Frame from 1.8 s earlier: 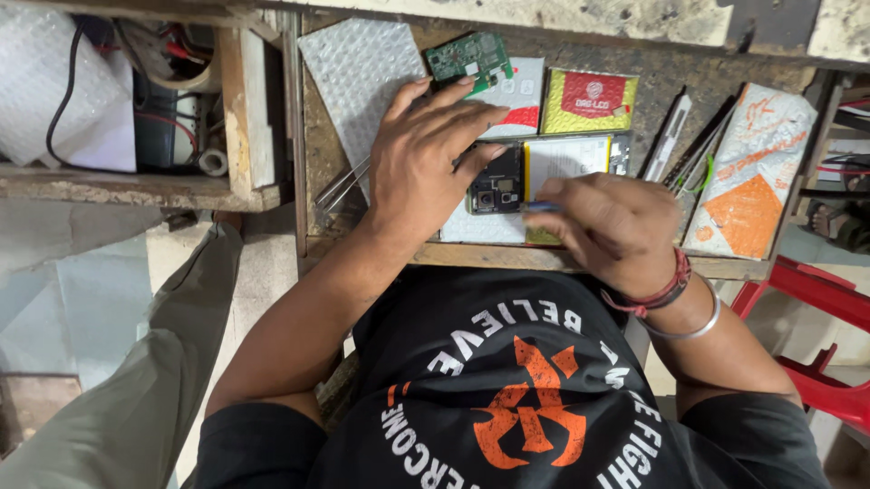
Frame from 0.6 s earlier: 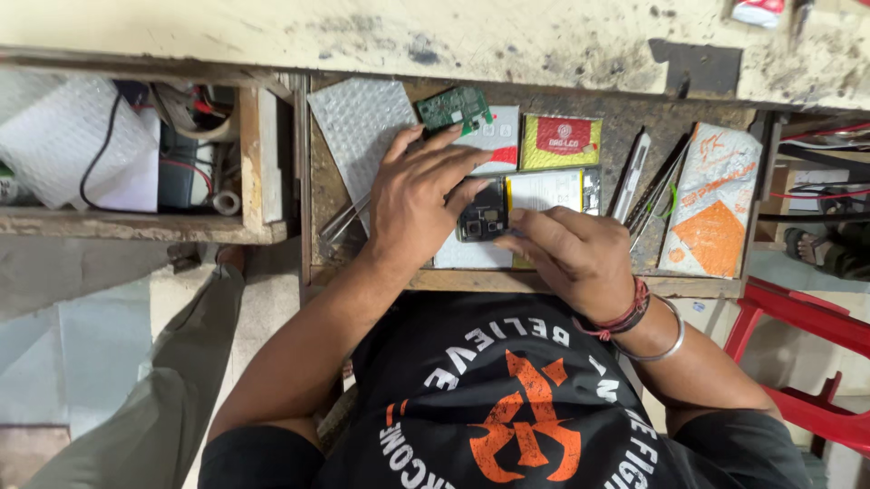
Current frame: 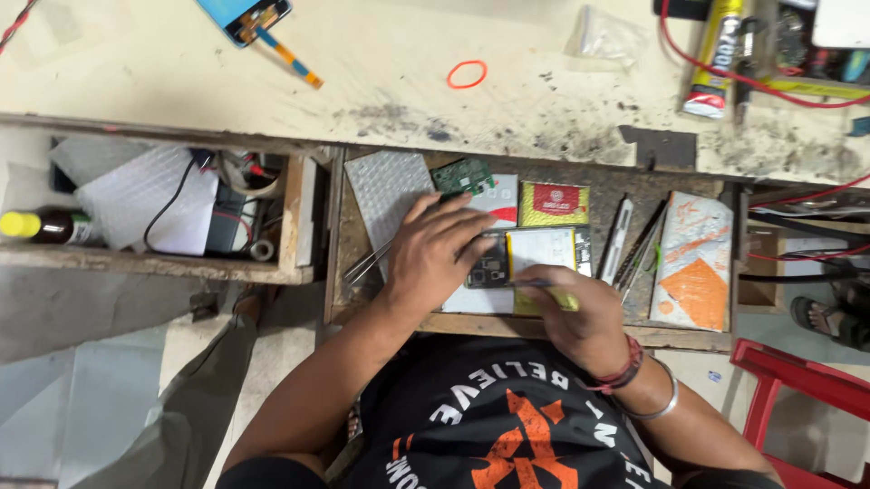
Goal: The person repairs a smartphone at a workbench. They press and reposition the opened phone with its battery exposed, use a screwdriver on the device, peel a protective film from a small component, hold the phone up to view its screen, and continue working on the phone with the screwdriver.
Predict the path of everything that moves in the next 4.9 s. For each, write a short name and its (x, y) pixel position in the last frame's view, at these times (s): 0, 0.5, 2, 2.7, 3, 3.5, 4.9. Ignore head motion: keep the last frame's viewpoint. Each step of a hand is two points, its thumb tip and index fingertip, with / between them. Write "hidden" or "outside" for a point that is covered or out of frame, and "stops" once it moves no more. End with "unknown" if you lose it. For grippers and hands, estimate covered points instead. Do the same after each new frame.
opened smartphone with exposed battery: (527, 257) (524, 258) (492, 211) (495, 217) (496, 218) (499, 223) (501, 226)
blue screwdriver: (546, 288) (660, 220) (665, 225) stops
left hand: (493, 243)/(491, 222) (489, 298)/(498, 231) (433, 163)/(533, 158) (439, 168)/(536, 199) (442, 169)/(537, 200) (444, 172)/(540, 204) (451, 175)/(540, 211)
right hand: (540, 282)/(545, 261) (646, 239)/(657, 218) (509, 263)/(495, 222) (545, 274)/(540, 251) (544, 274)/(539, 255) stops

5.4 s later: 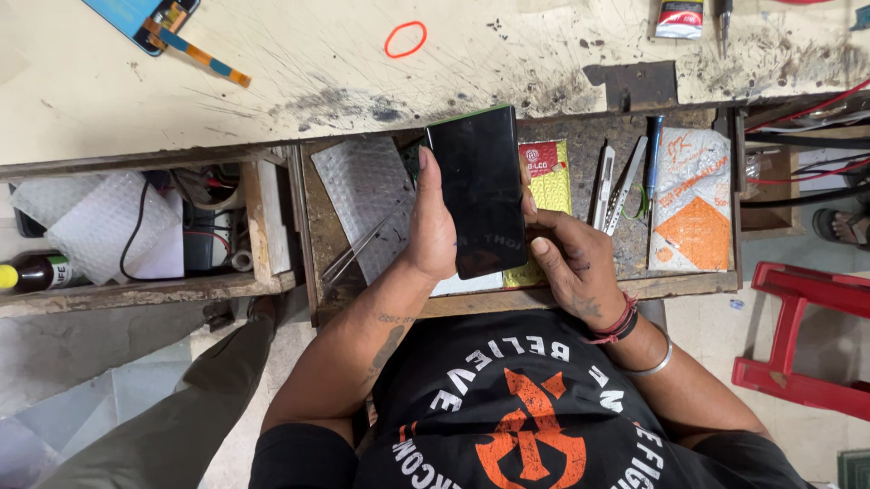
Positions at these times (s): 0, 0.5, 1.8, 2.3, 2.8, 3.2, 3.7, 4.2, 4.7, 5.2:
opened smartphone with exposed battery: (480, 193) (482, 192) (486, 191) (496, 190) (499, 189) (492, 184) (486, 183) (488, 181) (538, 188) (484, 228)
left hand: (415, 148)/(517, 173) (415, 150)/(517, 173) (424, 156)/(518, 157) (489, 170)/(524, 157) (494, 163)/(530, 160) (481, 161)/(521, 151) (472, 159)/(513, 152) (474, 161)/(492, 154) (460, 209)/(421, 113) (227, 291)/(250, 192)
right hand: (534, 237)/(529, 217) (533, 236)/(529, 219) (542, 240)/(530, 221) (519, 247)/(515, 228) (546, 229)/(528, 219) (532, 243)/(523, 213) (540, 240)/(520, 209) (530, 246)/(525, 212) (583, 219)/(586, 201) (552, 239)/(530, 222)

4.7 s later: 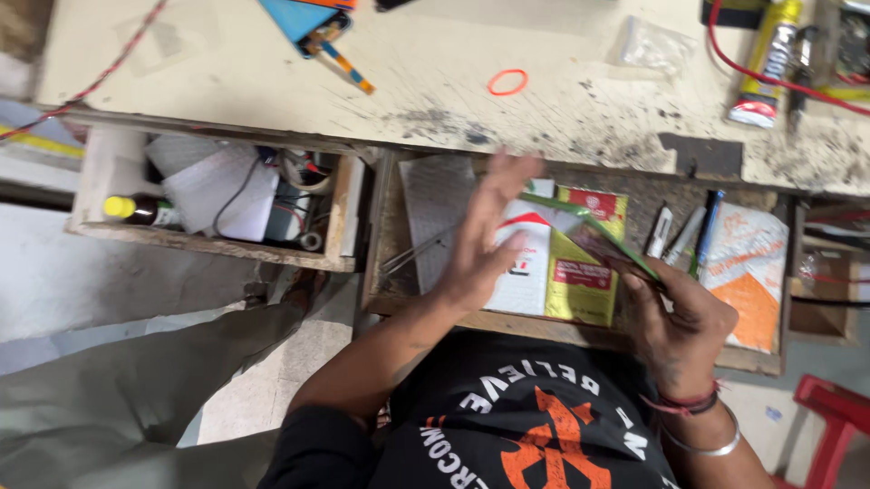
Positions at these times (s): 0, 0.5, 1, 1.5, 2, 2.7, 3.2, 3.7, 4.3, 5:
opened smartphone with exposed battery: (595, 238) (539, 262) (539, 267) (539, 266) (539, 265) (555, 256) stops
small silver anti-static pouch: hidden hidden hidden (346, 284) (408, 281) (523, 281) (544, 260) (554, 264) (544, 269) (547, 283)
left hand: (525, 238)/(506, 151) (313, 262)/(347, 187) (256, 267)/(324, 203) (279, 242)/(328, 193) (339, 248)/(408, 211) (514, 274)/(540, 222) (525, 262)/(531, 228) (536, 270)/(539, 236) (549, 303)/(550, 223) (541, 303)/(560, 254)
right hand: (631, 276)/(637, 261) (599, 289)/(581, 267) (589, 305)/(582, 275) (585, 302)/(589, 279) (592, 298)/(595, 279) (544, 309)/(531, 287) (574, 284)/(564, 261) (578, 280)/(599, 245) (562, 280)/(569, 269) (572, 290)/(560, 271)

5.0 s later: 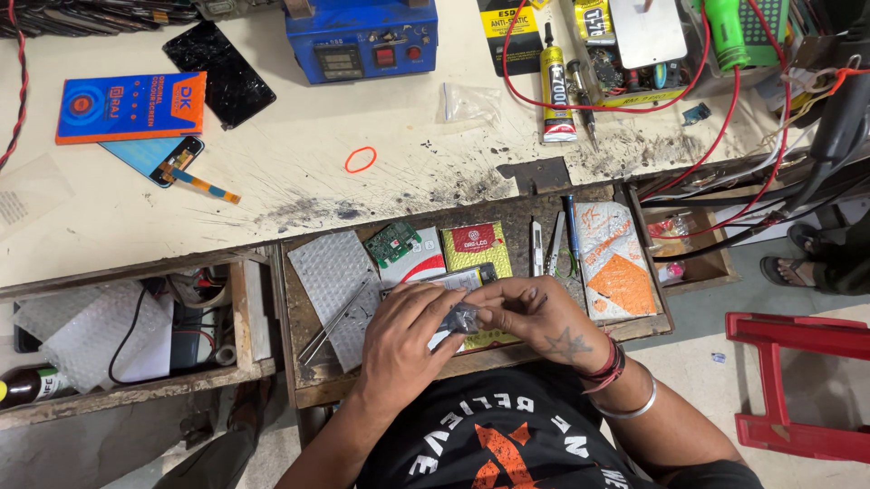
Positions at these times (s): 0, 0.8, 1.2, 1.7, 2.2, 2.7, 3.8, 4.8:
small silver anti-static pouch: (459, 318) (463, 309) (461, 311) (453, 310) (453, 312) (464, 319) (466, 325) (478, 314)
left hand: (461, 337)/(458, 289) (481, 327)/(459, 289) (475, 320)/(463, 278) (458, 315)/(454, 274) (455, 320)/(447, 293) (474, 333)/(467, 299) (469, 334)/(464, 283) (462, 337)/(475, 276)
right hand: (484, 316)/(469, 302) (481, 306)/(480, 298) (478, 309)/(471, 295) (466, 313)/(466, 301) (468, 314)/(465, 302) (482, 316)/(471, 296) (489, 323)/(489, 314) (467, 343)/(469, 331)

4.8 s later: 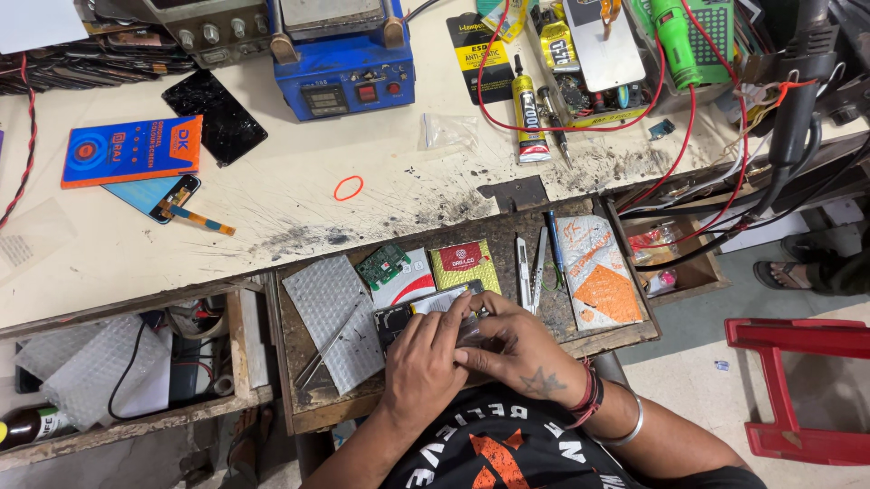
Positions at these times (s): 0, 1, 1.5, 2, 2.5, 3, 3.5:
small silver anti-static pouch: (469, 330) (459, 327) (462, 325) (445, 307) (438, 303) (460, 315) (457, 319)
left hand: (455, 354)/(463, 293) (462, 340)/(456, 284) (475, 341)/(463, 283) (461, 303)/(456, 287) (471, 298)/(457, 276) (434, 282)/(431, 256) (406, 285)/(428, 287)
right hand: (459, 359)/(461, 347) (461, 350)/(462, 335) (474, 337)/(475, 327) (465, 340)/(471, 300) (469, 330)/(474, 313) (482, 326)/(475, 308) (483, 329)/(473, 296)

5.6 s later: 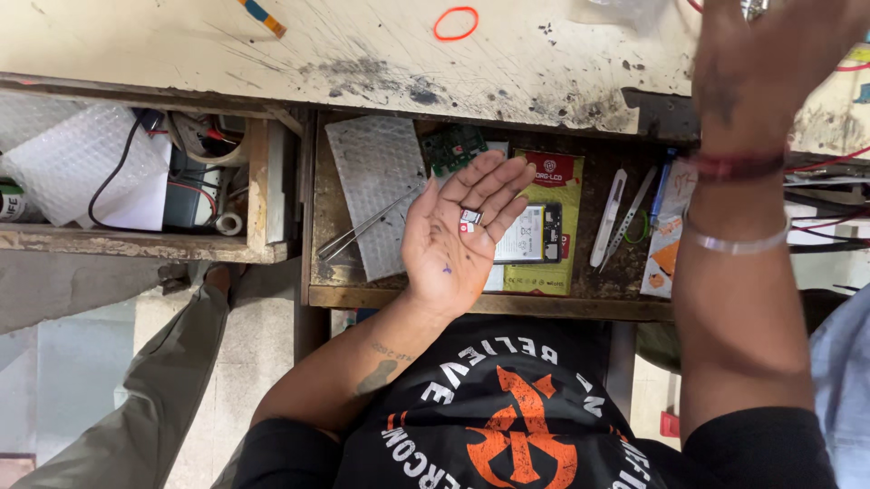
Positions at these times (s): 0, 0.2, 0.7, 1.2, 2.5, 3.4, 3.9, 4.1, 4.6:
small SIM tray: (472, 216) (478, 216) (486, 223) (487, 225) (565, 96) (590, 79) (605, 74) stops
red and white SIM card: (465, 227) (473, 228) hidden hidden hidden (547, 96) stops
left hand: (429, 180)/(497, 156) (424, 178)/(503, 144) (431, 182)/(512, 145) (438, 186)/(508, 152) (503, 67)/(501, 99) (496, 35)/(506, 11) (481, 37)/(478, 12) (480, 33)/(468, 24) (486, 17)/(469, 9)
right hand: outside (577, 173)/(585, 169) (491, 241)/(491, 211) (490, 241)/(492, 215) (570, 100)/(577, 99) (596, 80)/(601, 75) (608, 82)/(614, 55) (611, 87)/(622, 68) (612, 87)/(612, 70)

